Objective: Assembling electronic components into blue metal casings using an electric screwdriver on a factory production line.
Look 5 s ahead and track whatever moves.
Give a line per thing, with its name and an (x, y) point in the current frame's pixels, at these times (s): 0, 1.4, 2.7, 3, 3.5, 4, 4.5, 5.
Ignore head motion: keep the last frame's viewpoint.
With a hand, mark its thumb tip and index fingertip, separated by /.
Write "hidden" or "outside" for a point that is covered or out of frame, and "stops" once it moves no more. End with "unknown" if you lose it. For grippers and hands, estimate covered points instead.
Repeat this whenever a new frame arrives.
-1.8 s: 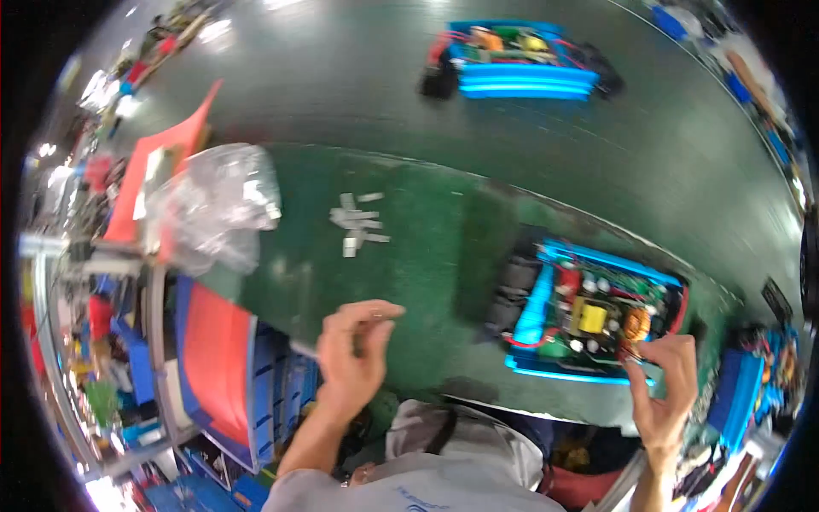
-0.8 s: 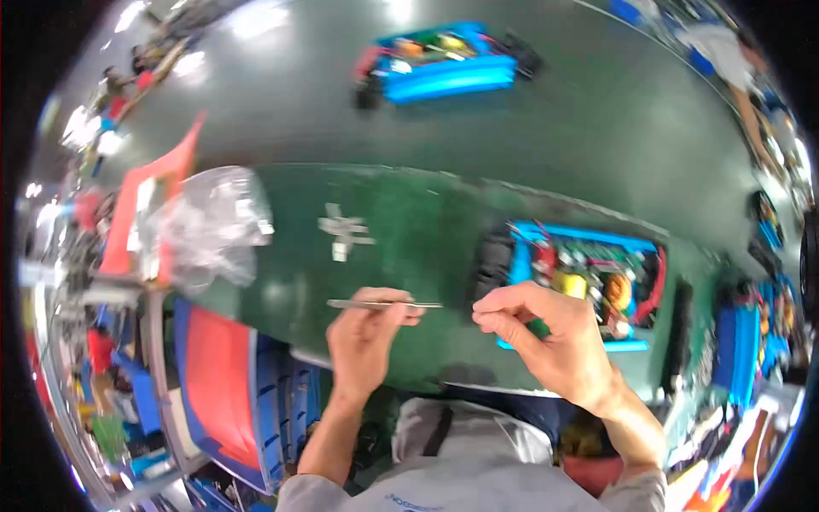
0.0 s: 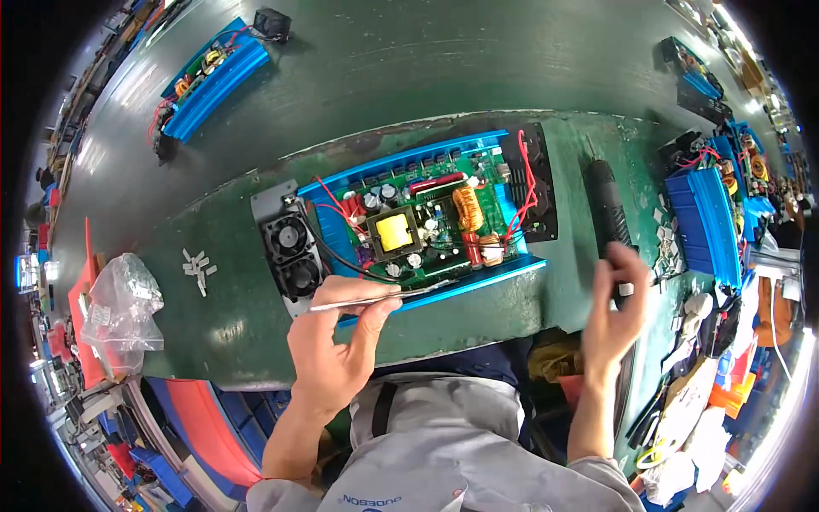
black electric screwdriver: (610, 220) (468, 368) (464, 373) (460, 365) (470, 365) (465, 366) stops
metal tweezers: (371, 300) (370, 285) (365, 314) (363, 283) (369, 283) (358, 285) (361, 284) (368, 282)
small metal clamp strip: (442, 284) (411, 270) hidden hidden (403, 270) (396, 272) (398, 271) (403, 269)
left hand: (385, 302)/(376, 286) (372, 276)/(366, 261) (385, 296)/(389, 289) (366, 273)/(361, 259) (372, 274)/(363, 261) (362, 275)/(355, 264) (365, 274)/(357, 264) (370, 272)/(363, 262)
right hand: (589, 273)/(601, 253) (480, 403)/(466, 382) (483, 408)/(469, 387) (473, 404)/(461, 383) (481, 397)/(463, 378) (483, 395)/(454, 382) (476, 396)/(452, 382) (480, 391)/(451, 380)

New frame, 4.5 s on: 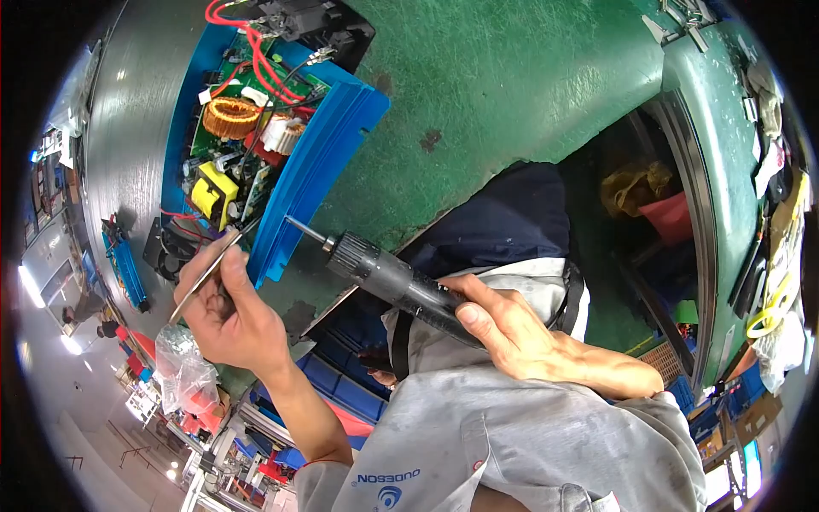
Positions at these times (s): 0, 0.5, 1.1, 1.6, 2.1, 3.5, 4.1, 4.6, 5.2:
blue metal casing with circuit board: (256, 151) (256, 151) (256, 151) (256, 151) (256, 151) (277, 154) (278, 157) (249, 157) (249, 157)
black electric screwdriver: (399, 284) (395, 279) (428, 299) (420, 295) (419, 297) (427, 292) (424, 292) (424, 290) (417, 290)
metal tweezers: (207, 273) (210, 268) (249, 279) (255, 284) (254, 276) (273, 305) (282, 317) (283, 343) (320, 283)
small metal clamp strip: (256, 220) (257, 216) (275, 216) (270, 211) stops
left hand: (221, 252)/(209, 250) (220, 249)/(209, 245) (267, 255)/(233, 257) (270, 251)/(237, 252) (268, 247)/(234, 240) (289, 283)/(259, 274) (292, 286)/(263, 279) (294, 291)/(255, 277) (291, 270)/(277, 226)
right hand: (454, 311)/(438, 289) (453, 303)/(435, 289) (496, 283)/(449, 328) (500, 292)/(464, 324) (499, 295)/(459, 311) (467, 341)/(461, 327) (476, 337)/(465, 319) (482, 327)/(481, 317) (493, 303)/(472, 310)

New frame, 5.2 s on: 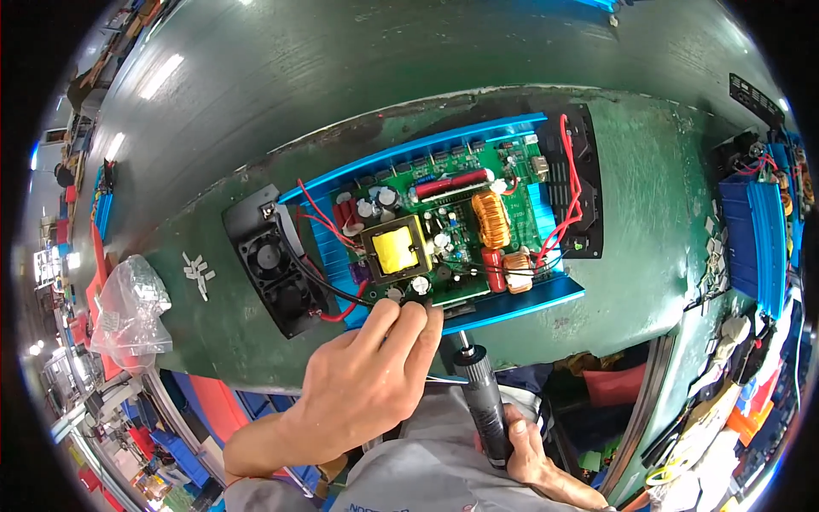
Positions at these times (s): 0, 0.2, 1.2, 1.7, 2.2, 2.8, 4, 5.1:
blue metal casing with circuit board: (599, 4) (599, 4) outside (715, 132) (684, 164) (665, 154) stops
black electric screwdriver: (484, 402) (478, 409) (512, 395) (523, 390) (549, 390) (627, 282) stops
metal tweezers: (443, 380) (439, 389) outside (668, 152) (639, 181) (369, 357) (214, 278) (368, 345)
left hand: (403, 350)/(421, 312) (393, 354)/(417, 316) outside (663, 117)/(676, 115) (627, 152)/(639, 135) (374, 344)/(352, 334) (206, 287)/(200, 272) (384, 356)/(376, 319)
right hand: (521, 424)/(475, 417) (508, 413)/(448, 428) (535, 416)/(509, 399) (546, 421)/(517, 397) (569, 420)/(530, 398) (589, 430)/(595, 413) (481, 328)/(494, 331) (483, 353)/(479, 331)

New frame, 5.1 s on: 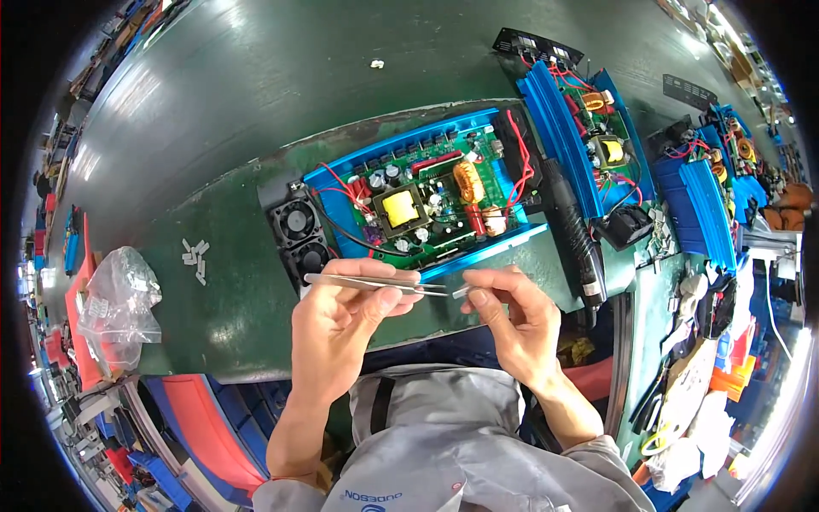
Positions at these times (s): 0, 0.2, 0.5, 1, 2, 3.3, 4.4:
black electric screwdriver: (572, 230) (572, 230) (572, 230) (556, 283) (457, 351) (463, 366) (464, 367)
metal tweezers: (376, 284) (393, 276) (363, 294) (316, 299) (325, 264) (355, 287) (364, 306)
small metal clamp strip: (461, 292) (468, 289) (415, 288) (402, 275) (379, 252) (416, 264) (426, 263)
left hand: (391, 290)/(382, 264) (404, 286)/(398, 268) (353, 297)/(353, 291) (341, 285)/(340, 280) (345, 258)/(338, 243) (374, 280)/(372, 272) (371, 286)/(383, 279)
right hand: (469, 297)/(463, 278) (475, 295)/(469, 276) (512, 295)/(523, 274) (542, 329)/(568, 307) (475, 384)/(459, 367) (489, 366)/(438, 394) (484, 403)/(452, 395)

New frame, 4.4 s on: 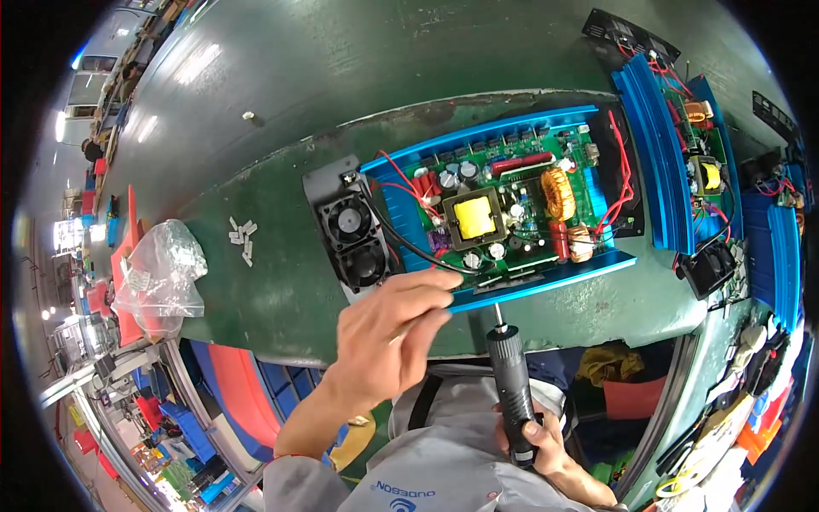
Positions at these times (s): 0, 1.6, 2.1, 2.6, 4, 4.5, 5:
blue metal casing with circuit board: (499, 211) (498, 203) (478, 212) (478, 214) (461, 202) stops
black electric screwdriver: (513, 390) (527, 392) (589, 358) (648, 255) (665, 281) stops
metal tweezers: (416, 326) hidden hidden hidden (427, 393) (416, 311) (454, 290)
small metal clamp strip: hidden hidden hidden hidden (472, 366) (504, 335) (535, 303)
left hand: (427, 302)/(441, 300) (473, 257)/(470, 241) (437, 150)/(384, 190) (427, 256)/(458, 293) (439, 367)/(435, 359) (415, 292)/(449, 293) (470, 304)/(466, 280)
right hand: (525, 427)/(494, 407) (559, 402)/(511, 411) (591, 389)/(580, 370) (657, 329)/(684, 298) (465, 379)/(467, 354) (546, 294)/(547, 283) (543, 307)/(539, 288)

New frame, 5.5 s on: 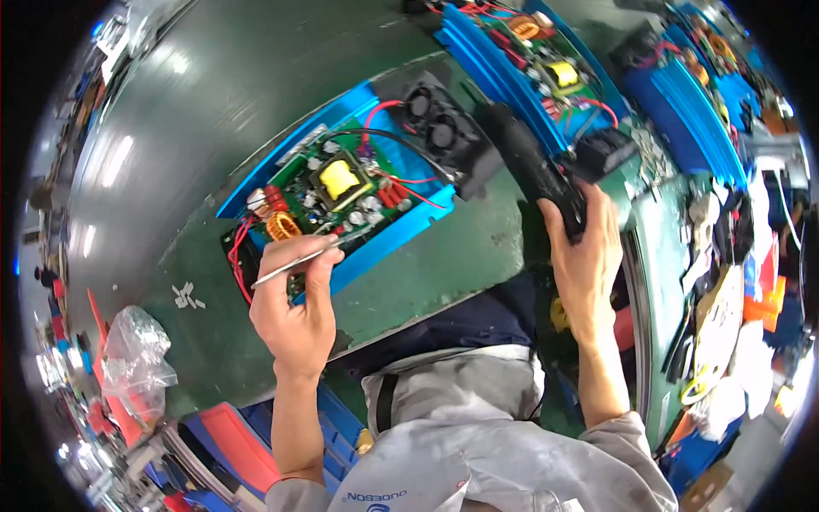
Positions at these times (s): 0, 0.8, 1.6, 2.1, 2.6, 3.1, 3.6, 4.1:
black electric screwdriver: (531, 166) (461, 324) (458, 322) (471, 327) (465, 327) (469, 326) (495, 302) (516, 294)
metal tweezers: (301, 260) (301, 237) (332, 259) (349, 255) (384, 277) (418, 299) (315, 318) (243, 329)
small metal clamp strip: (360, 232) (343, 218) (369, 213) (388, 210) hidden hidden hidden hidden
left hand: (322, 254)/(316, 246) (318, 229)/(304, 214) (350, 249)/(345, 242) (367, 248)/(351, 232) (334, 265)/(338, 245) (376, 271)/(384, 232) (394, 250)/(393, 220) (214, 308)/(199, 292)
right hand: (548, 211)/(577, 182) (455, 377)/(462, 330) (494, 323)/(442, 357) (515, 322)/(451, 366) (484, 381)/(463, 360) (520, 337)/(467, 355) (537, 303)/(484, 334) (557, 305)/(526, 306)

